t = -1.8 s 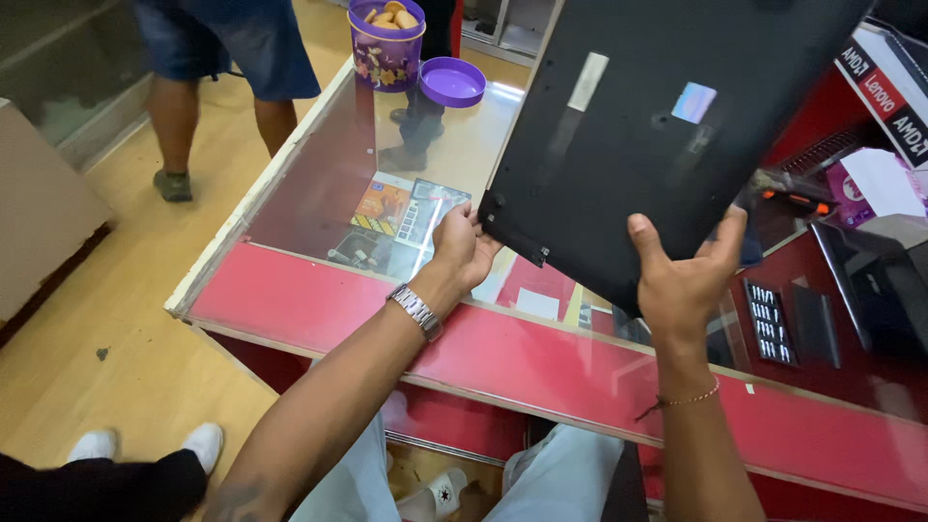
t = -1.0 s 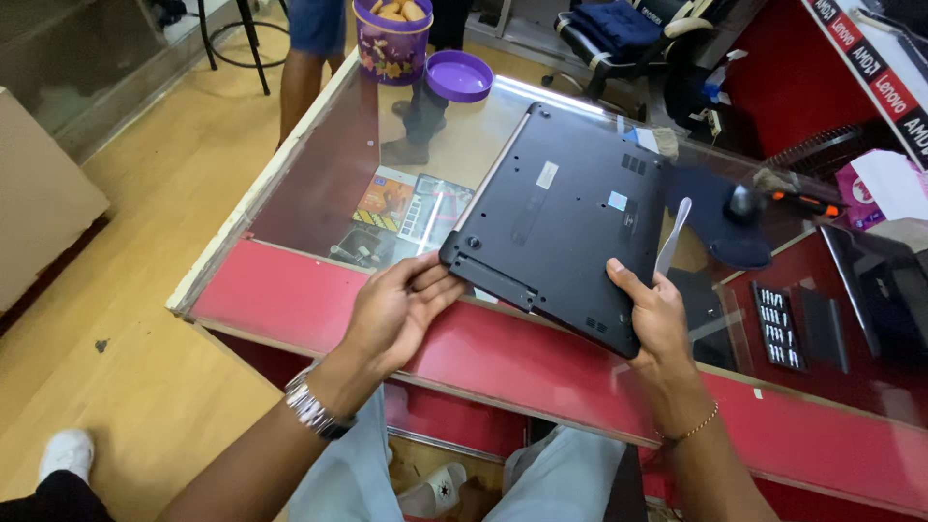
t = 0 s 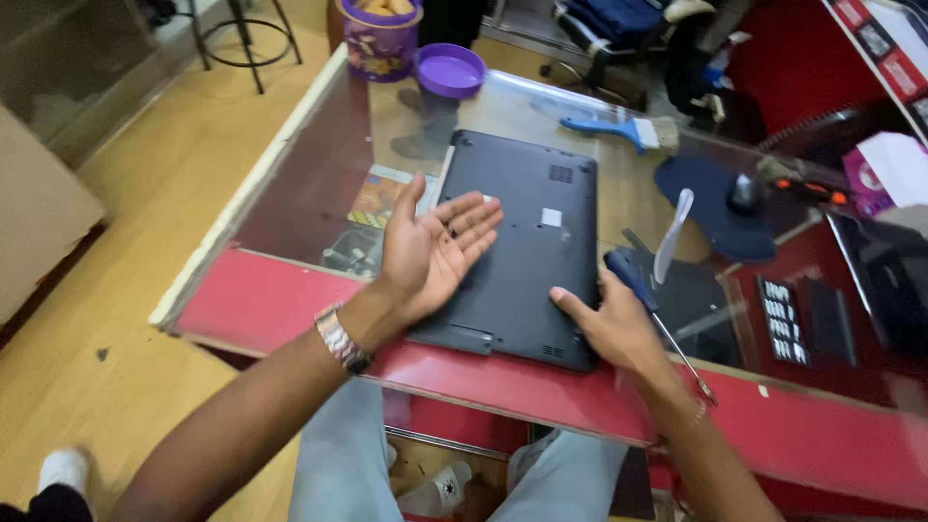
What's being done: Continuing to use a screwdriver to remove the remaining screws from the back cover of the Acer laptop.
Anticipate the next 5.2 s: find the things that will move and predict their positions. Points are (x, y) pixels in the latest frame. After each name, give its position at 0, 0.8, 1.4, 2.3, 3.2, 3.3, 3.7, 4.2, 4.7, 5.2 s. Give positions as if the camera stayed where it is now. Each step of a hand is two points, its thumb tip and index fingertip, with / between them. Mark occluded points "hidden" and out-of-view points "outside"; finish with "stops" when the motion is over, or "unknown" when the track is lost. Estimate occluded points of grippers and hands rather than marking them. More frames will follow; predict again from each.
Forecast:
black and silver drive caddy: (452, 339) (441, 338) (441, 338) (441, 338) (438, 337) (433, 337) (436, 342) (440, 362) (435, 372) (436, 387)
left hand: (413, 185)/(484, 203) (454, 160)/(529, 198) (462, 177)/(524, 183) (460, 189)/(455, 164) (466, 198)/(452, 166) stops
right hand: (549, 297)/(569, 286) (508, 250)/(510, 237) (513, 243)/(519, 237) (730, 319)/(727, 320) (439, 375)/(458, 336) (434, 361)/(455, 327) (438, 363)/(453, 346) (430, 403)/(447, 385) (440, 411)/(438, 400) (428, 443)/(430, 447)

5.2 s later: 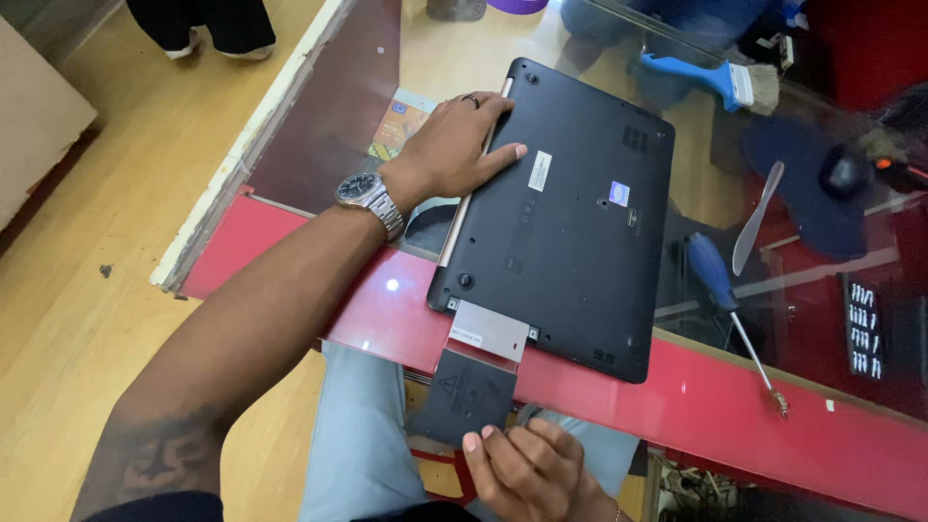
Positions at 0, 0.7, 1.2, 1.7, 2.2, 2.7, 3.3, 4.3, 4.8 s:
black and silver drive caddy: (476, 377) (468, 403) (612, 428) (631, 281) (896, 427) (892, 445) (905, 356) outside (853, 437)
right hand: (466, 443)/(470, 451) (456, 499)/(451, 508) outside (711, 293)/(721, 283) outside outside outside outside (867, 377)/(862, 362)

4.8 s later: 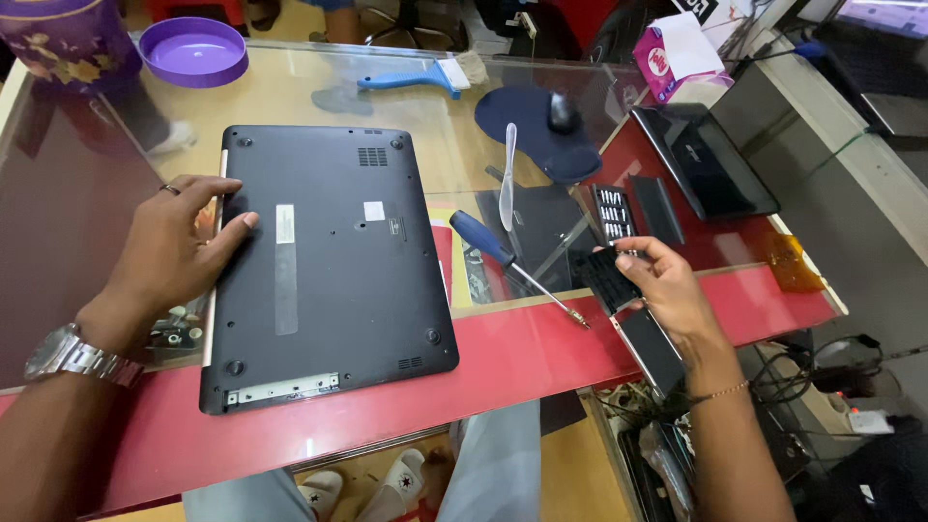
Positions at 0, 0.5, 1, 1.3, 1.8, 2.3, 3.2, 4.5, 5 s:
black laptop: (328, 258) (328, 258) (328, 258) (328, 258) (328, 258) (337, 255) (338, 273) (334, 301) (335, 298)
black and silver drive caddy: (632, 316) (635, 298) (615, 271) (584, 305) (550, 325) (559, 317) (576, 301) stops
blue-handled screwdriver: (510, 264) (510, 264) (516, 255) (471, 228) (479, 215) (468, 212) (517, 183) hidden hidden
left hand: (250, 228)/(240, 192) (349, 234)/(359, 211) (499, 254)/(512, 253) (465, 218)/(480, 224) (461, 211)/(487, 205) (296, 195)/(274, 161) (279, 190)/(236, 161) (253, 216)/(171, 204) (247, 211)/(175, 198)
right hand: (619, 265)/(615, 255) (638, 253)/(642, 237) (623, 223)/(626, 208) (581, 251)/(581, 227) (546, 268)/(542, 260) (479, 291)/(492, 263) (522, 216)/(518, 210) unknown

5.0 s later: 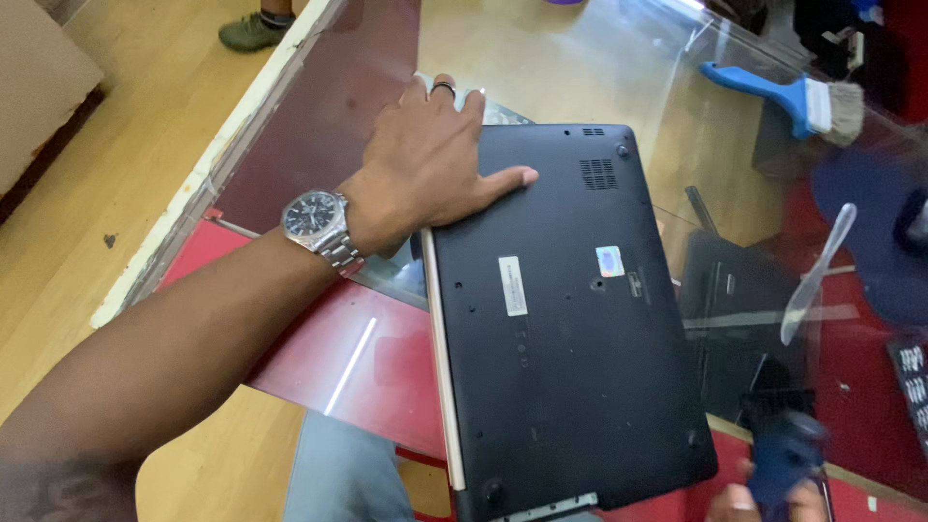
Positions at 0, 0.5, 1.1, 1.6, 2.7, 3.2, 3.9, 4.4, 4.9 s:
black laptop: (563, 312) (556, 318) (531, 361) (511, 356) (487, 360) (485, 361) (479, 360) (490, 368) (495, 364)
blue-handled screwdriver: hidden outside outside (739, 491) (726, 348) (740, 348) (752, 350) (721, 335) (738, 329)
left hand: (540, 179)/(473, 123) (535, 153)/(476, 133) (504, 205)/(412, 202) (333, 364)/(323, 337) (324, 476)/(321, 461) (320, 488)/(325, 469) (318, 499)/(324, 472) (320, 493)/(337, 475) (337, 461)/(364, 462)

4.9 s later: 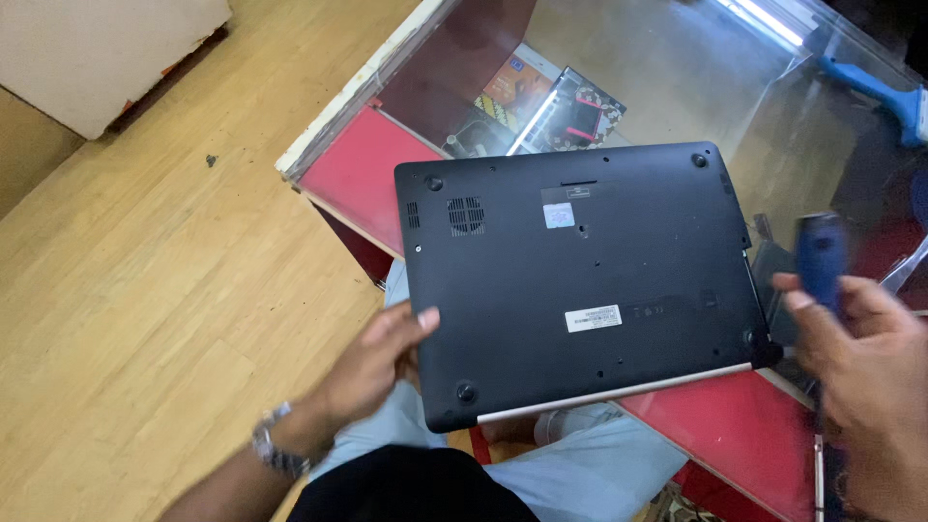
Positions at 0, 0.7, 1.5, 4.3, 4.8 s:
black laptop: (583, 278) (617, 264) (626, 234) (662, 222) (666, 222)
blue-handled screwdriver: (819, 297) outside (809, 454) (770, 426) (799, 432)
left hand: (437, 324)/(453, 337) (542, 362)/(534, 390) (565, 394)/(549, 407) (652, 422)/(656, 402) (653, 435)/(641, 409)
right hand: (794, 299)/(801, 287) outside outside/(835, 429) outside outside/(878, 390)

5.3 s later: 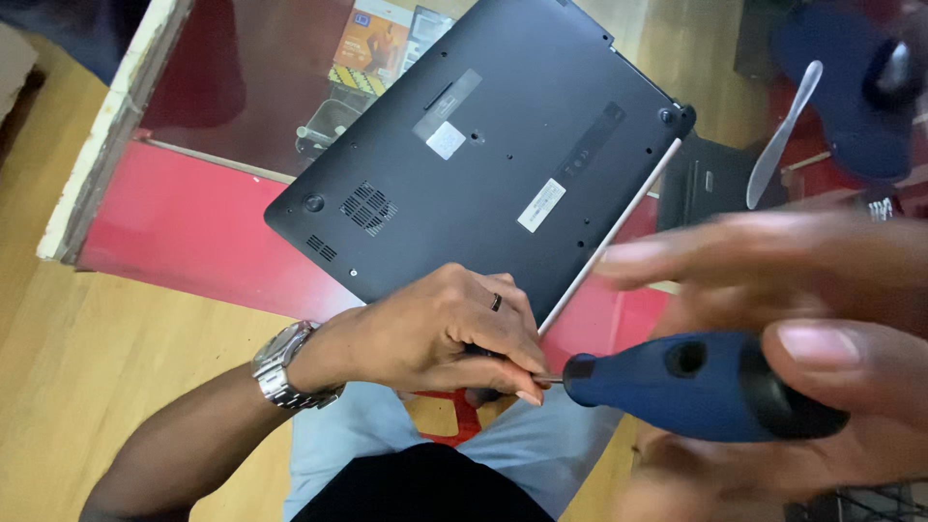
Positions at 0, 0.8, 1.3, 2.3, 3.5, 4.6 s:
blue-handled screwdriver: (645, 381) (618, 382) (641, 392) (618, 382) (629, 408) (617, 388)
left hand: (528, 408)/(544, 393) (526, 415)/(543, 404) (537, 418)/(532, 394) (535, 424)/(540, 409) (532, 411)/(548, 406) (537, 426)/(527, 403)
right hand: (681, 419)/(710, 299) (642, 450)/(579, 324) (780, 373)/(619, 315) (734, 351)/(605, 312) (748, 396)/(613, 277) (551, 438)/(827, 359)

